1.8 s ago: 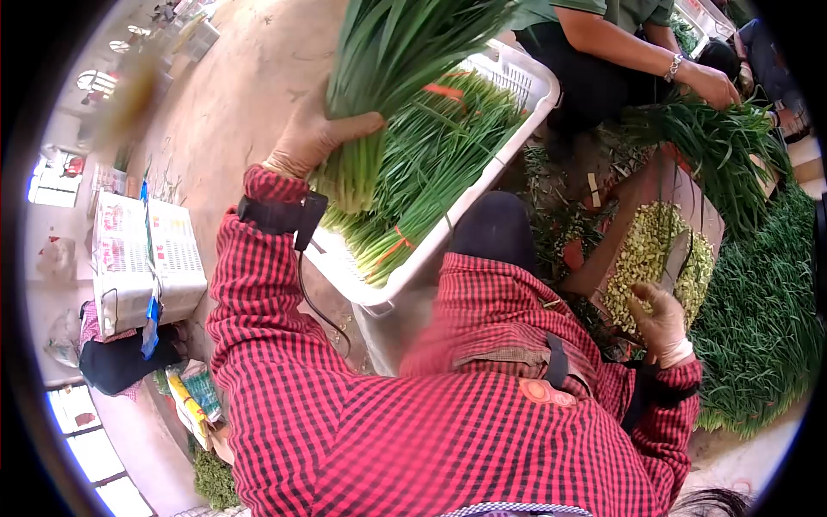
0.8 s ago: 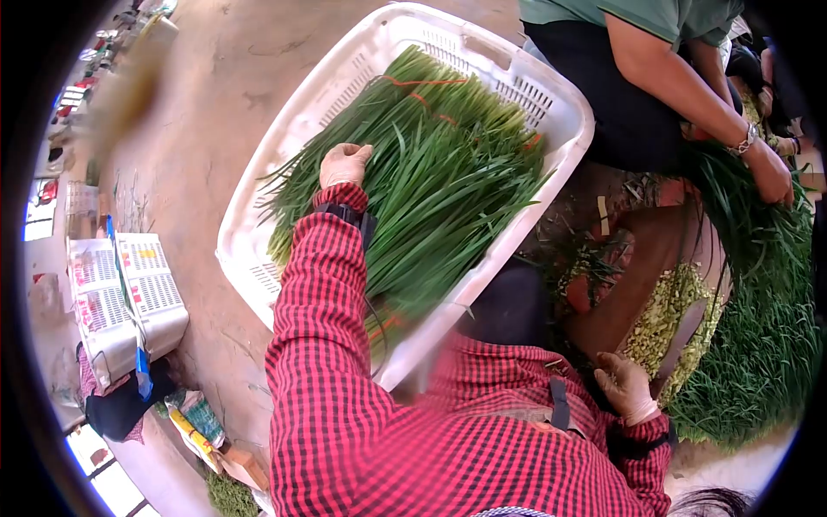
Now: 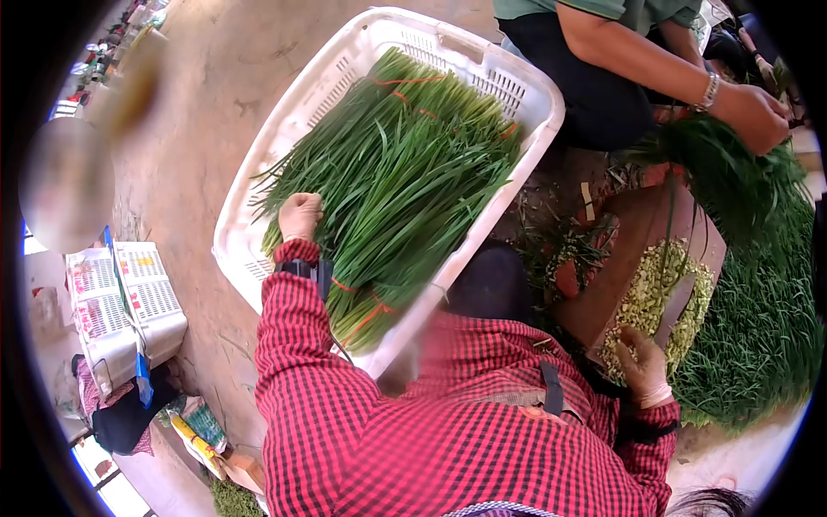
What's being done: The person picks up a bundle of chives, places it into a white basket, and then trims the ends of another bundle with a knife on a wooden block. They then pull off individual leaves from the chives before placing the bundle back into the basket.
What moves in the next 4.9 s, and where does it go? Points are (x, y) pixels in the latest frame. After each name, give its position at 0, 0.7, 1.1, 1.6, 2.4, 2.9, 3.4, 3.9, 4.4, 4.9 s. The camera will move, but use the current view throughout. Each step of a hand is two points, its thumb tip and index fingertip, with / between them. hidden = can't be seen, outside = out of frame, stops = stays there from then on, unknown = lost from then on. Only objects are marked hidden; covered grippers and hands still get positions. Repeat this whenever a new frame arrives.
chive bundle with red tie: hidden (625, 397) (625, 397) (631, 389) (701, 427) (709, 405) (579, 308) (574, 296) (588, 294) (585, 316)
knife with wooden handle: (673, 314) (673, 314) (673, 314) (673, 314) (668, 322) (664, 326) (704, 371) (680, 364) (657, 303) (694, 390)
left hand: (318, 194)/(317, 201) (573, 331)/(592, 293) (583, 336)/(585, 307) (605, 345)/(600, 331) (766, 409)/(774, 360) (700, 453)/(753, 407) (641, 354)/(678, 299) (640, 338)/(648, 314) (643, 343)/(650, 319) (596, 362)/(649, 340)
right hand: (621, 345)/(624, 327) (636, 437)/(639, 435) (629, 422)/(624, 424) (639, 399)/(634, 405) (673, 475)/(719, 443) (642, 356)/(658, 348) (669, 404)/(680, 390) (649, 399)/(656, 398) (625, 337)/(634, 336) (688, 390)/(697, 359)

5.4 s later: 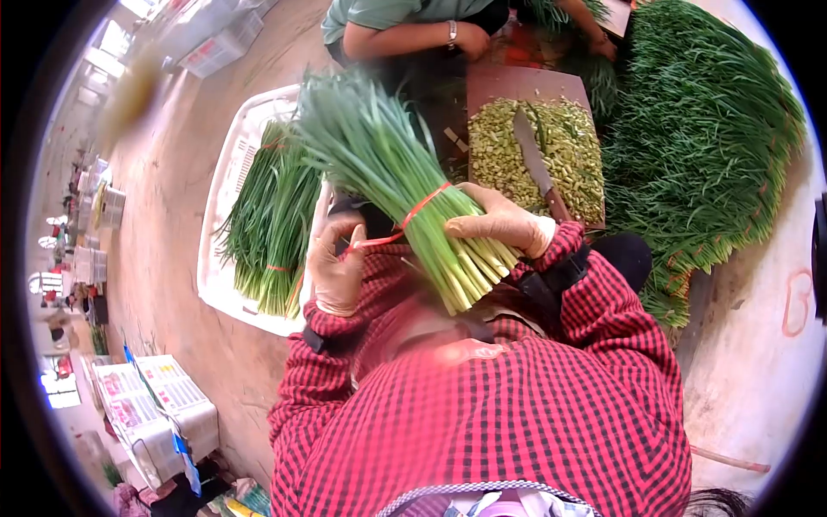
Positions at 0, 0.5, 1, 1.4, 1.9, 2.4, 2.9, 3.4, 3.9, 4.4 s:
chive bundle with red tie: (394, 178) (338, 161) (320, 170) (409, 110) (478, 136) (577, 142) (541, 134) (538, 132) (479, 115) (498, 118)
left hand: (365, 233)/(358, 216) (305, 158)/(334, 137) (268, 179)/(290, 150) (403, 162)/(407, 148) (415, 126)/(455, 122) (545, 157)/(538, 123) (523, 119)/(555, 139) (518, 122)/(540, 132) (449, 108)/(486, 111) (462, 111)/(487, 114)
right hand: (447, 229)/(440, 197) (436, 212)/(433, 170) (477, 261)/(477, 257) (452, 161)/(463, 118) (560, 189)/(568, 148) (538, 210)/(543, 173) (567, 209)/(565, 198) (609, 135)/(601, 131) (744, 163)/(737, 148) (587, 160)/(590, 137)

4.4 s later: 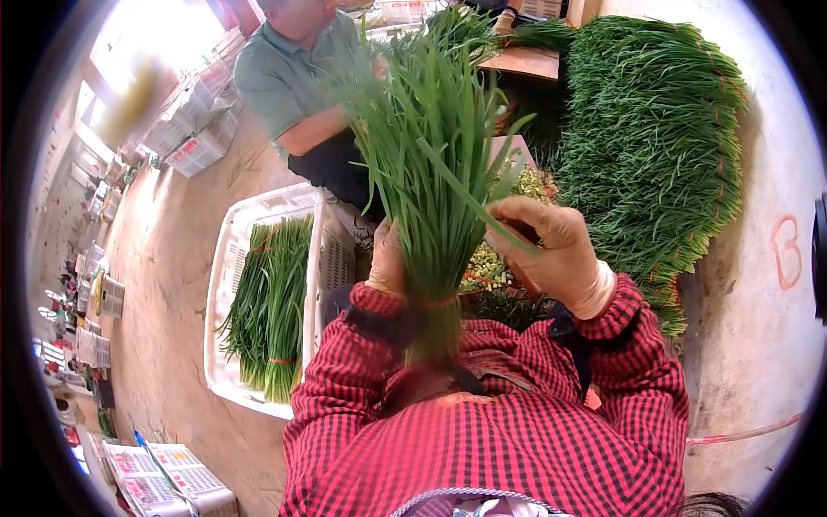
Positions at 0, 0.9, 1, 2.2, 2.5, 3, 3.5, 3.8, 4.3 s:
chive bundle with red tie: (433, 207) (422, 188) (418, 186) (445, 214) (449, 217) (435, 218) (439, 212) stops
left hand: (401, 209)/(425, 204) (400, 203)/(398, 187) (401, 207)/(397, 192) (424, 240)/(421, 223) (427, 242)/(424, 223) (414, 243)/(415, 226) (422, 238)/(421, 224) stops
right hand: (492, 230)/(491, 210) (580, 164)/(579, 173) (593, 159)/(596, 166) (638, 157)/(642, 131) (518, 250)/(519, 223) (595, 199)/(585, 188) (492, 250)/(486, 240) (475, 261)/(475, 251) (459, 269)/(464, 262)

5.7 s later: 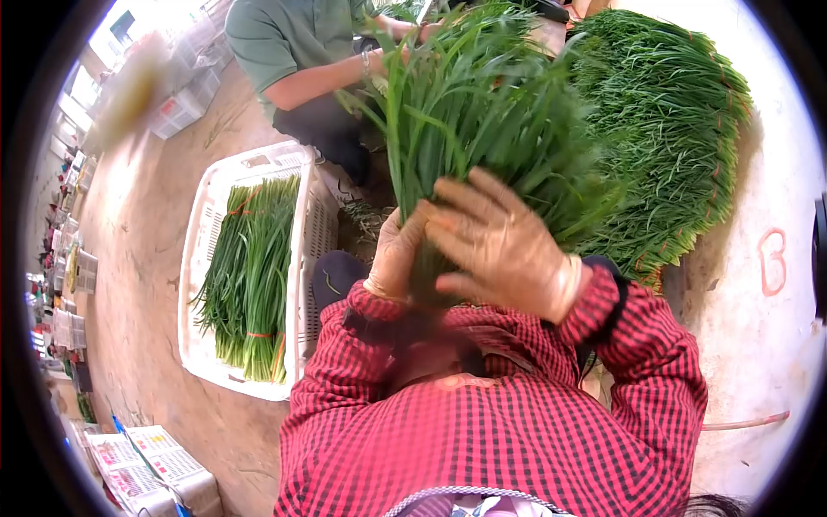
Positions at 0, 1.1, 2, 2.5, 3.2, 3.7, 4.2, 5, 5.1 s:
chive bundle with red tie: (465, 162) (516, 196) (418, 186) (417, 229) (447, 243) (473, 269) (470, 209) (343, 271) (333, 271)
left hand: (418, 208)/(433, 195) (447, 168)/(454, 171) (392, 248)/(381, 186) (427, 287)/(423, 244) (447, 287)/(442, 239) (448, 285)/(454, 276) (427, 287)/(421, 215) (285, 304)/(270, 277) (290, 312)/(273, 285)
right hand: (450, 283)/(444, 232) (517, 235)/(499, 222) (495, 244)/(492, 241) (480, 191)/(469, 179) (452, 213)/(457, 214) (624, 152)/(605, 159) (534, 231)/(504, 212) (462, 201)/(456, 194) (469, 186)/(461, 181)

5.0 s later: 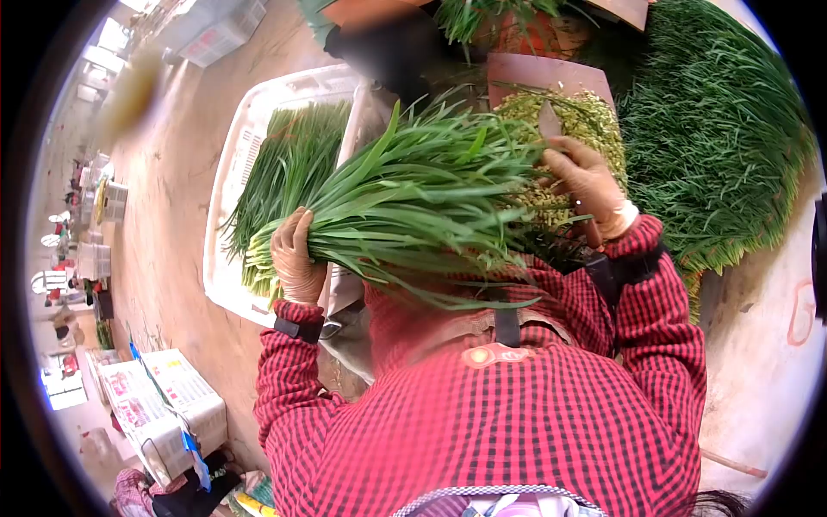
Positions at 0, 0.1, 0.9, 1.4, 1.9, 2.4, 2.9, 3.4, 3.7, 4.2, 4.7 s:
chive bundle with red tie: (394, 209) (382, 208) (376, 210) (375, 204) (373, 201) (376, 189) (364, 225) (377, 239) (376, 231) (350, 216) (376, 198)
left hand: (324, 241)/(309, 210) (328, 249)/(312, 218) (326, 251)/(316, 214) (326, 247)/(317, 209) (337, 245)/(310, 202) (335, 238)/(312, 198) (328, 308)/(340, 272) (344, 300)/(351, 266) (346, 300)/(353, 265) (323, 294)/(336, 262) (342, 280)/(333, 241)
right hand: (545, 156)/(537, 146) (560, 141)/(549, 133) (433, 200)/(438, 201) (473, 216)/(478, 204) (420, 214)/(439, 215) (537, 210)/(538, 193) (523, 218)/(522, 206) (454, 210)/(446, 185) (431, 248)/(442, 243) (541, 184)/(538, 165) (463, 214)/(452, 210)

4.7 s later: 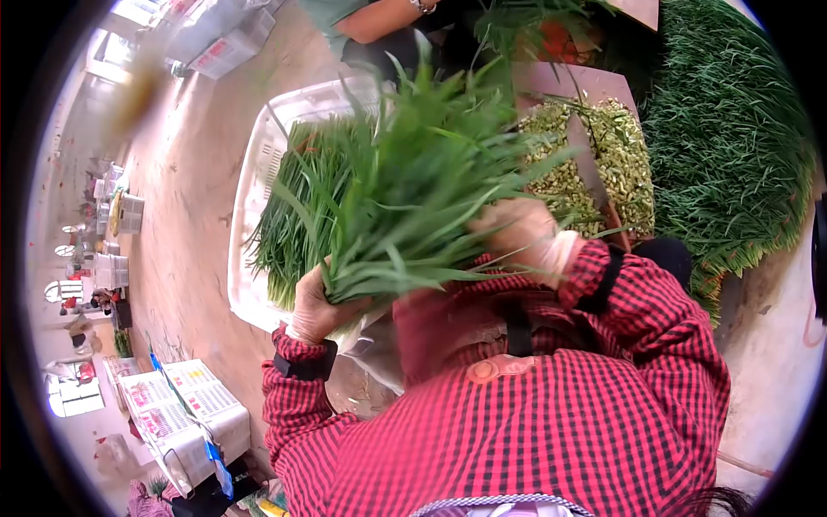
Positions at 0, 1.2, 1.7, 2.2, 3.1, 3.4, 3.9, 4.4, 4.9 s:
chive bundle with red tie: (401, 220) (412, 268) (384, 272) (372, 279) (357, 282) (363, 279) (360, 283) (373, 277) (375, 277)
left hand: (369, 303)/(358, 264) (355, 294)/(355, 255) (352, 293)/(343, 261) (371, 315)/(374, 291) (298, 298)/(295, 274) (300, 310)/(296, 284) (305, 294)/(303, 283) (303, 304)/(298, 295) (262, 328)/(263, 324)
right hand: (489, 234)/(477, 229) (481, 200)/(475, 188) (407, 264)/(408, 253) (403, 248)/(393, 247) (394, 298)/(349, 258) (407, 292)/(366, 253) (397, 300)/(363, 257) (375, 314)/(332, 264) (376, 313)/(337, 263)

